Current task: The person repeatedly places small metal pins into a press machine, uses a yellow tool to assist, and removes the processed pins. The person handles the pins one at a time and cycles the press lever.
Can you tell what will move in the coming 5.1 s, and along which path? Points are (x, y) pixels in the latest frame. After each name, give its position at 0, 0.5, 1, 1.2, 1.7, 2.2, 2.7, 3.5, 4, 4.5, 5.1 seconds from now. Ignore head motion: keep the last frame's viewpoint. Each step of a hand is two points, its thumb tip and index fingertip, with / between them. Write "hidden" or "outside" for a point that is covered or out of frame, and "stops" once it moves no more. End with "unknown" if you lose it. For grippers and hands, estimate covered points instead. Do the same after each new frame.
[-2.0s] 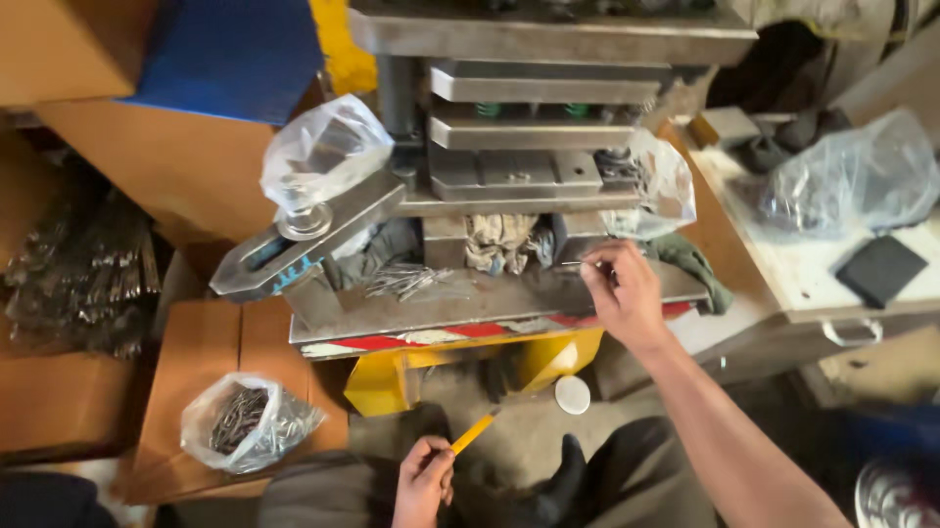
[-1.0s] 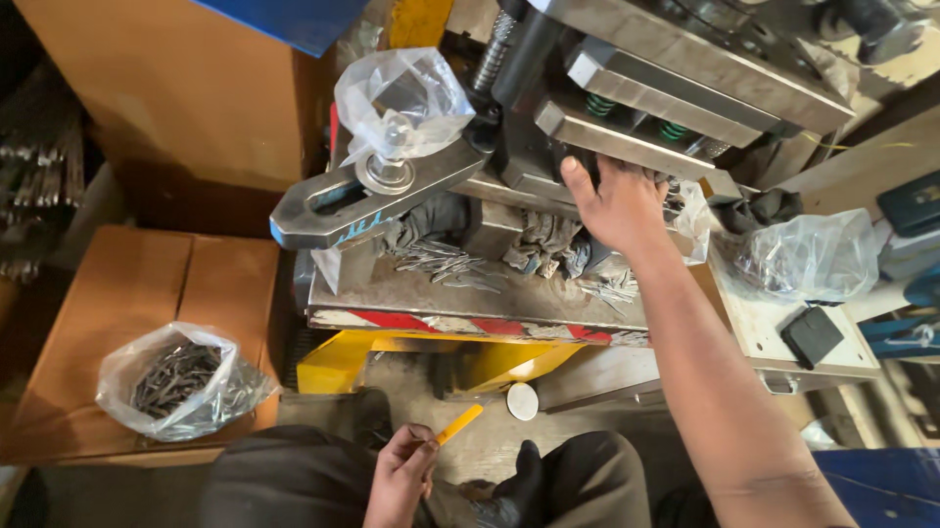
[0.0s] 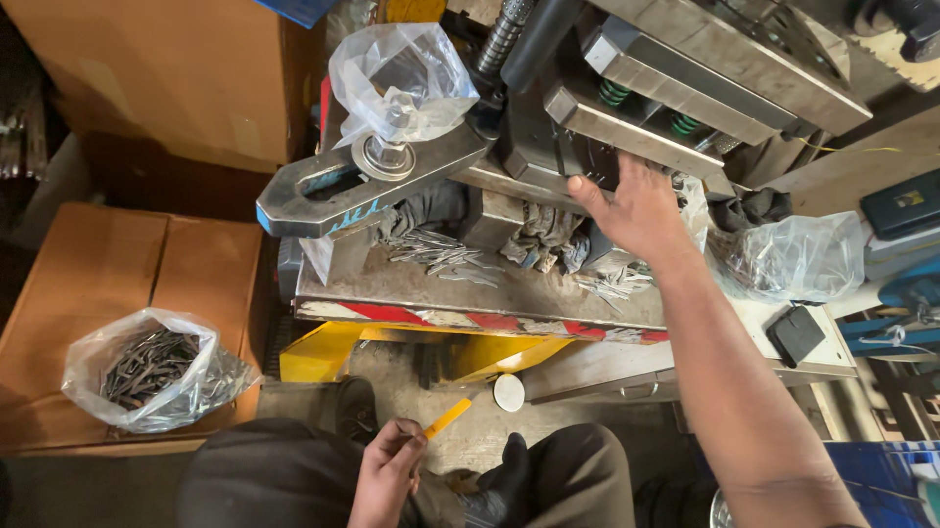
right hand: (570, 185)/(622, 131) (570, 186)/(621, 135) (569, 199)/(621, 143) (575, 200)/(619, 145) (591, 204)/(628, 149) (611, 214)/(636, 168) (625, 208)/(635, 182) (586, 183)/(616, 146) (567, 169)/(610, 132) stops

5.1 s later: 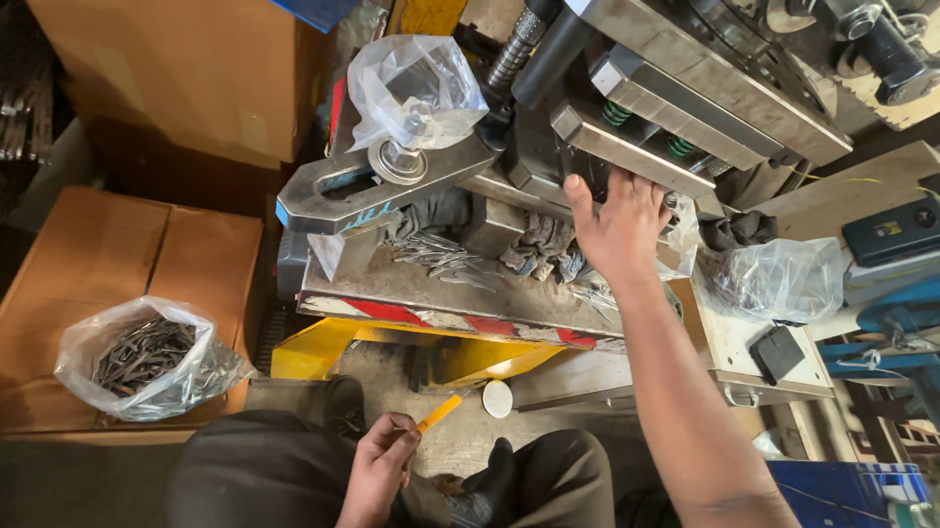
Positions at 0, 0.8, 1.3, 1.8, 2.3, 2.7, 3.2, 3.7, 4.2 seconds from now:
right hand: (570, 182)/(613, 154) (570, 177)/(609, 161) (569, 173)/(606, 151) (578, 184)/(607, 153) (575, 197)/(621, 159) (562, 201)/(618, 157) (544, 206)/(611, 144) (548, 204)/(622, 152) (546, 212)/(617, 156)

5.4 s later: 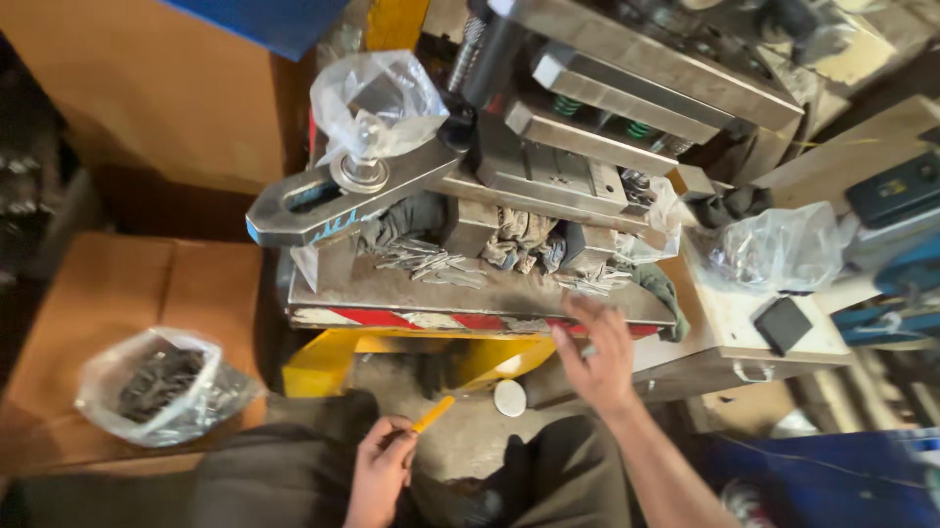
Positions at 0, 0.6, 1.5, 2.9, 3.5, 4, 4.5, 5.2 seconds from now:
yellow-handled flat tool: (433, 415) (420, 430) (416, 439) (558, 193) (565, 203) (425, 370) (360, 395) (534, 196)
left hand: (411, 438)/(412, 434) (393, 447)/(394, 444) (391, 456)/(390, 451) (540, 198)/(541, 192) (539, 210)/(540, 205) (383, 402)/(388, 393) (315, 434)/(323, 421) (503, 197)/(503, 191)
right hand: (560, 330)/(571, 306) (461, 524)/(446, 510) (456, 507)/(455, 490) (462, 469)/(455, 458) (548, 390)/(549, 370) (580, 241)/(606, 186) (671, 218)/(675, 218) (614, 298)/(612, 288)

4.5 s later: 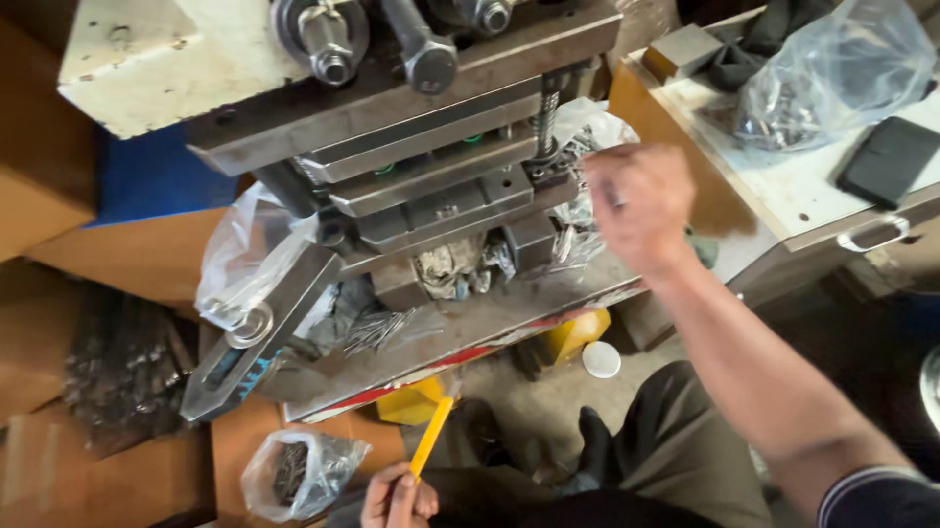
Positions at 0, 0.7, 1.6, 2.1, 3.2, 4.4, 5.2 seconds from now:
yellow-handled flat tool: (430, 436) (429, 239) (427, 216) (475, 223) (488, 442) (492, 437) (494, 436)
left hand: (405, 482)/(406, 470) (393, 267)/(392, 258) (410, 225)/(408, 231) (442, 261)/(445, 254) (468, 468)/(470, 461) (470, 462)/(472, 456) (472, 461)/(475, 456)
right hand: (589, 171)/(587, 172) (615, 253)/(612, 241) (611, 258)/(610, 242) (608, 253)/(607, 235) (519, 224)/(513, 197) (512, 191)/(514, 186) (506, 189)/(510, 181)

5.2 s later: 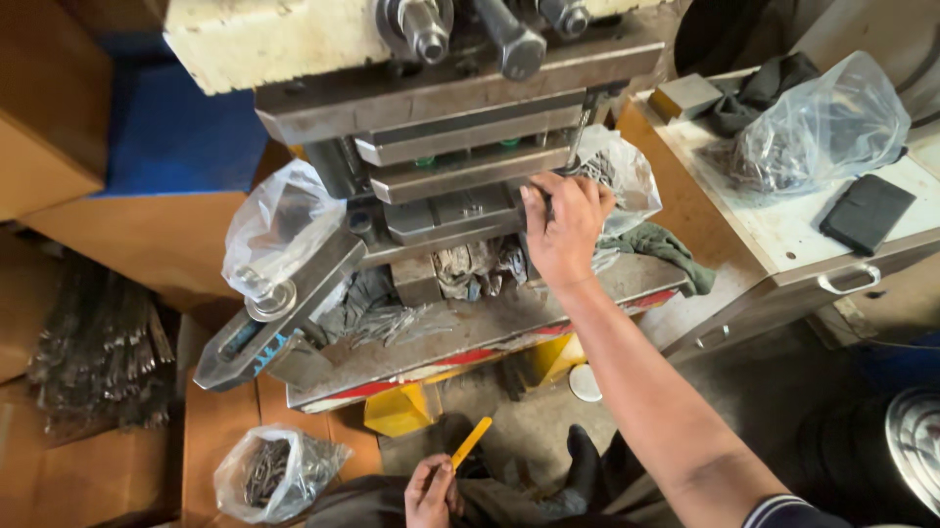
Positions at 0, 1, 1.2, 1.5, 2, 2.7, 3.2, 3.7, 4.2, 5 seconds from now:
yellow-handled flat tool: (470, 441) (469, 437) (470, 439) (471, 437) (479, 437) (490, 436) (499, 439) (500, 428) stops
small metal pin: hidden (572, 182) (580, 180) (542, 301) (490, 464) (496, 398) hidden hidden hidden hidden
left hand: (446, 465)/(450, 460) (445, 462)/(449, 457) (445, 460)/(449, 455) (448, 462)/(453, 455) (488, 474)/(494, 488) (462, 456)/(476, 462) (475, 451)/(484, 458) (478, 443)/(487, 449) (477, 441)/(487, 446) (478, 446)/(487, 458)
right hand: (529, 190)/(536, 182) (591, 176)/(598, 155) (593, 179)/(595, 158) (552, 332)/(544, 301) (508, 474)/(492, 453) (518, 397)/(515, 390) (534, 193)/(535, 185) (502, 206)/(520, 153) (502, 199)/(520, 153) (504, 209)/(520, 163)

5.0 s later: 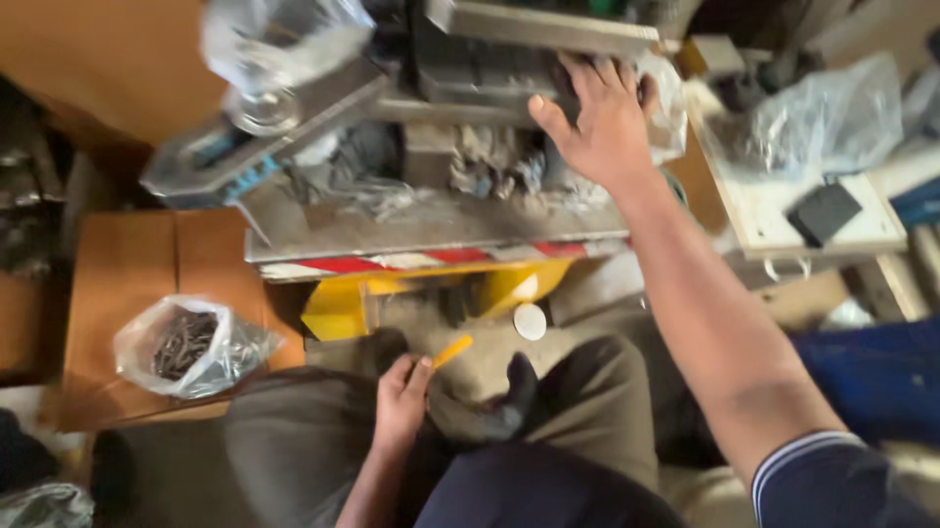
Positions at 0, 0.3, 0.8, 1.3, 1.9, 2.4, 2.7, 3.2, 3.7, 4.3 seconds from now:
small metal pin: hidden hidden (555, 200) (584, 198) (578, 206) (583, 204) (573, 82) hidden hidden hidden
right hand: (535, 110)/(561, 63) (602, 193)/(606, 187) (569, 211)/(579, 206) (593, 201)/(601, 199) (594, 208)/(593, 198) (600, 207)/(605, 199) (579, 123)/(580, 90) (492, 73)/(537, 13) (495, 61)/(539, 4) (504, 73)/(550, 7)

